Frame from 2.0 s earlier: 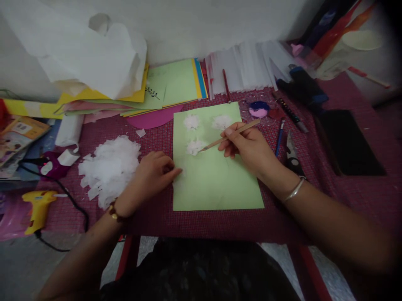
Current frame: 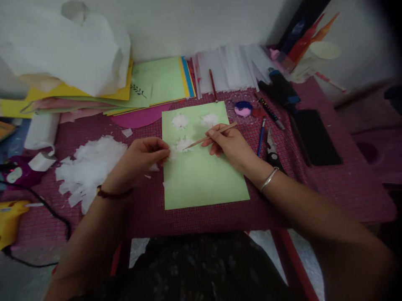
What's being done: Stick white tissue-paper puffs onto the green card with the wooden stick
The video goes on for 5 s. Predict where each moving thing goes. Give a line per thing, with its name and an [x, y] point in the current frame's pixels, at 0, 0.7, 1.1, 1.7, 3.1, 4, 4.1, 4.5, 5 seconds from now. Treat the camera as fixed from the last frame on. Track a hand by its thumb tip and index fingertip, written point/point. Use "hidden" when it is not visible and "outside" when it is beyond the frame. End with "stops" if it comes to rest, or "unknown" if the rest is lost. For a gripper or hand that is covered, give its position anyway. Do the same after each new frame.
wooden stick: [212, 136] [219, 135] [213, 137] [208, 150] [199, 152] [217, 133] [212, 141] [208, 140] [209, 137]
small white tissue piece: [172, 153] [190, 148] [186, 144] hidden hidden hidden hidden hidden hidden
small white tissue piece: hidden hidden hidden hidden [185, 162] [152, 141] [157, 143] [169, 143] [180, 156]
left hand: [171, 152]/[169, 154] [186, 149]/[185, 151] [183, 143]/[182, 142] [176, 162]/[177, 142] [186, 162]/[181, 167] [151, 140]/[146, 146] [157, 141]/[155, 147] [171, 143]/[171, 143] [180, 156]/[178, 158]
right hand: [207, 130]/[211, 136] [212, 128]/[215, 137] [205, 134]/[208, 142] [200, 149]/[200, 155] [188, 165]/[196, 160] [212, 127]/[203, 134] [207, 132]/[199, 143] [202, 137]/[198, 144] [203, 133]/[199, 138]

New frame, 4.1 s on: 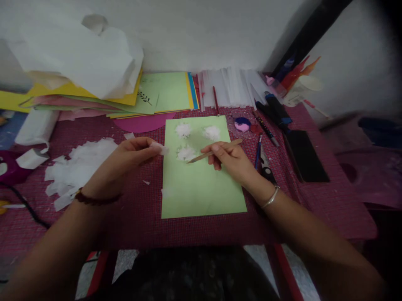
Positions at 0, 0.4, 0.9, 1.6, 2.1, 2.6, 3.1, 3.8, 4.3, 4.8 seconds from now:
wooden stick: [215, 151] [210, 150] [211, 147] [209, 155] [205, 168] [216, 153] [215, 155] [215, 156] [208, 164] [208, 163]
small white tissue piece: [161, 150] [173, 150] [182, 164] [185, 158] hidden hidden hidden hidden hidden hidden
small white tissue piece: [165, 193] [165, 193] [165, 193] [165, 193] [165, 193] [165, 193] [169, 192] [178, 182] [188, 171] [190, 176]
left hand: [162, 147]/[159, 153] [175, 150]/[174, 151] [183, 164]/[180, 166] [183, 158]/[181, 159] [178, 148]/[178, 148] [162, 165]/[161, 167] [166, 192]/[162, 196] [168, 188]/[170, 192] [187, 170]/[179, 172] [187, 174]/[182, 174]
right hand: [211, 143]/[202, 152] [205, 147]/[200, 154] [206, 143]/[202, 148] [202, 154]/[198, 163] [197, 167]/[189, 168] [210, 150]/[205, 156] [206, 151]/[204, 156] [206, 152]/[203, 161] [196, 174]/[200, 169] [202, 169]/[203, 168]

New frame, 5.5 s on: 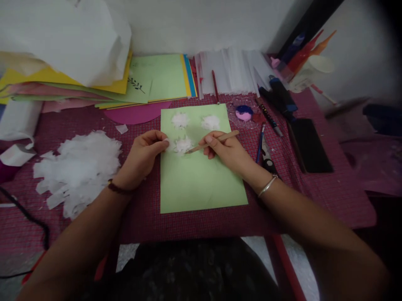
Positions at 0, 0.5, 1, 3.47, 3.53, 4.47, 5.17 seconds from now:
wooden stick: [212, 142] [210, 140] [216, 143] [224, 139] [222, 139] [228, 135] [210, 141]
small white tissue piece: [170, 144] [181, 160] [186, 154] hidden hidden hidden hidden
small white tissue piece: [122, 129] [122, 129] [122, 129] [133, 129] [145, 132] [160, 120] [170, 136]
left hand: [170, 143]/[167, 143] [181, 159]/[179, 159] [185, 150]/[183, 151] [134, 132]/[134, 138] [143, 134]/[142, 140] [165, 123]/[159, 124] [169, 136]/[170, 134]
right hand: [204, 136]/[201, 146] [203, 134]/[201, 142] [208, 137]/[206, 147] [214, 135]/[208, 142] [212, 138]/[206, 142] [222, 126]/[211, 139] [202, 138]/[202, 142]

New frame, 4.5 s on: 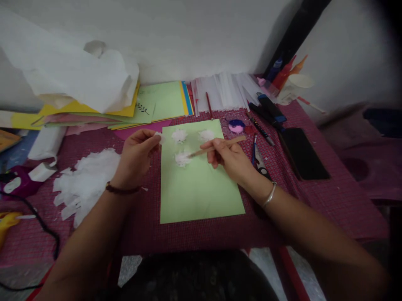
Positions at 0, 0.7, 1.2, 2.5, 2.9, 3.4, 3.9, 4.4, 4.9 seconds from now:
wooden stick: [217, 147] [205, 153] [215, 146] [215, 147] [211, 153] [206, 157] [204, 158] [215, 147] [207, 152]
small white tissue piece: [160, 137] [166, 150] [186, 160] hidden hidden hidden hidden hidden hidden
left hand: [163, 139]/[159, 140] [168, 150]/[169, 148] [182, 164]/[185, 158] [167, 151]/[170, 151] [151, 159]/[152, 161] [162, 165]/[165, 165] [177, 171]/[183, 168] [178, 169]/[182, 168] [119, 156]/[108, 161]
right hand: [211, 140]/[203, 151] [197, 151]/[198, 154] [208, 143]/[207, 148] [211, 143]/[210, 149] [202, 151]/[203, 157] [197, 157]/[194, 163] [198, 158]/[194, 164] [207, 144]/[205, 150] [200, 149]/[200, 155]

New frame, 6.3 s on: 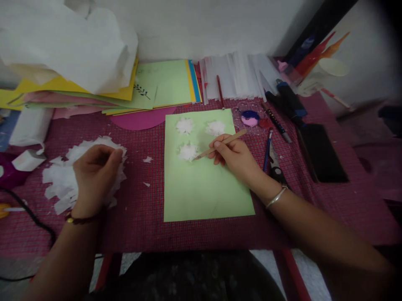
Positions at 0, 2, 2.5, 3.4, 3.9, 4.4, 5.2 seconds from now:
small white tissue piece: hidden hidden hidden hidden [171, 175] [185, 164] [194, 155]
left hand: [122, 153]/[118, 157] [67, 138]/[70, 148] [106, 144]/[107, 141] [95, 150]/[85, 150] [170, 173]/[163, 177] [182, 164]/[179, 166] [189, 156]/[190, 158]

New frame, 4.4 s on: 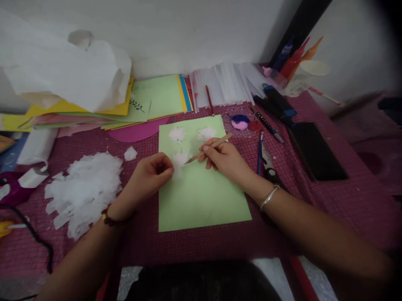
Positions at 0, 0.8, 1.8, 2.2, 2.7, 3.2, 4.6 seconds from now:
wooden stick: [209, 149] [211, 153] [220, 153] [215, 149] [216, 150] [214, 151] [204, 155]
small white tissue piece: [177, 171] [187, 162] hidden hidden hidden hidden hidden
small white tissue piece: hidden hidden hidden hidden hidden [128, 161] [178, 168]
left hand: [174, 172]/[172, 174] [182, 164]/[184, 165] [173, 161]/[176, 157] [148, 180]/[155, 176] [124, 156]/[127, 158] [129, 162]/[118, 166] [174, 171]/[176, 172]
right hand: [201, 146]/[203, 152] [202, 153]/[202, 159] [208, 152]/[205, 160] [207, 146]/[208, 152] [206, 147]/[207, 153] [205, 148]/[206, 155] [197, 153]/[199, 156]

